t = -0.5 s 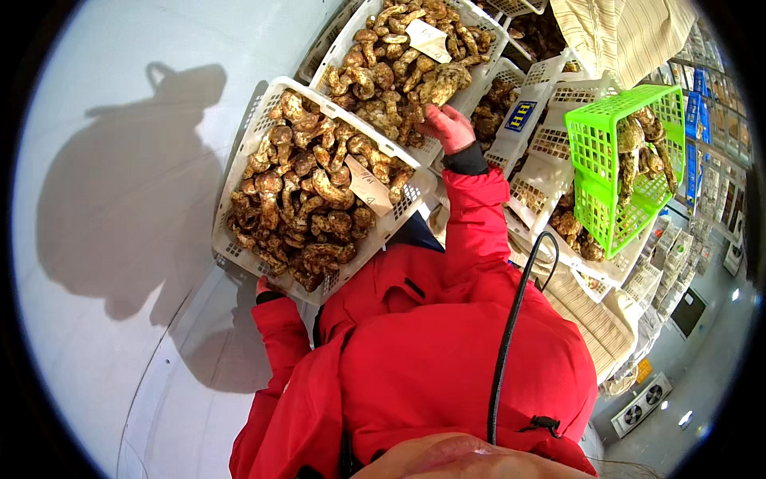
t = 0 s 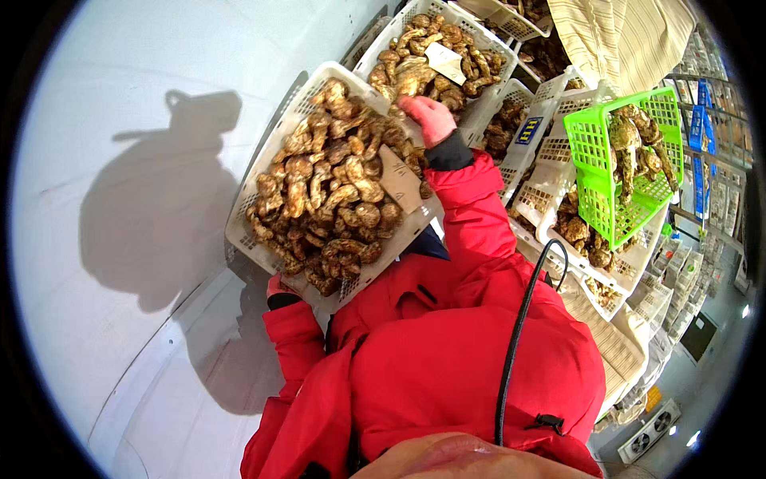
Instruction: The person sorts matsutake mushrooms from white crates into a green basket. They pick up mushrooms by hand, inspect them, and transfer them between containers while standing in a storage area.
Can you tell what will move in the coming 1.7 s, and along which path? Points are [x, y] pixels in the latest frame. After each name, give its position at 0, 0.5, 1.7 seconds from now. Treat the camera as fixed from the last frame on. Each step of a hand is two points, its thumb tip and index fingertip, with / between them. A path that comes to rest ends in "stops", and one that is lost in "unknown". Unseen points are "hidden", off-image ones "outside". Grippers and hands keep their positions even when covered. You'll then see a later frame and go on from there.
white crate of mushrooms with paper label: [332, 189] [388, 116] [426, 149]
large matsutake mushroom: [412, 80] [516, 51] [417, 99]
left hand: [275, 270]/[281, 265] [300, 174]/[306, 168] [401, 164]/[426, 135]
right hand: [405, 104]/[404, 111] [501, 56]/[505, 60] [396, 214]/[414, 153]

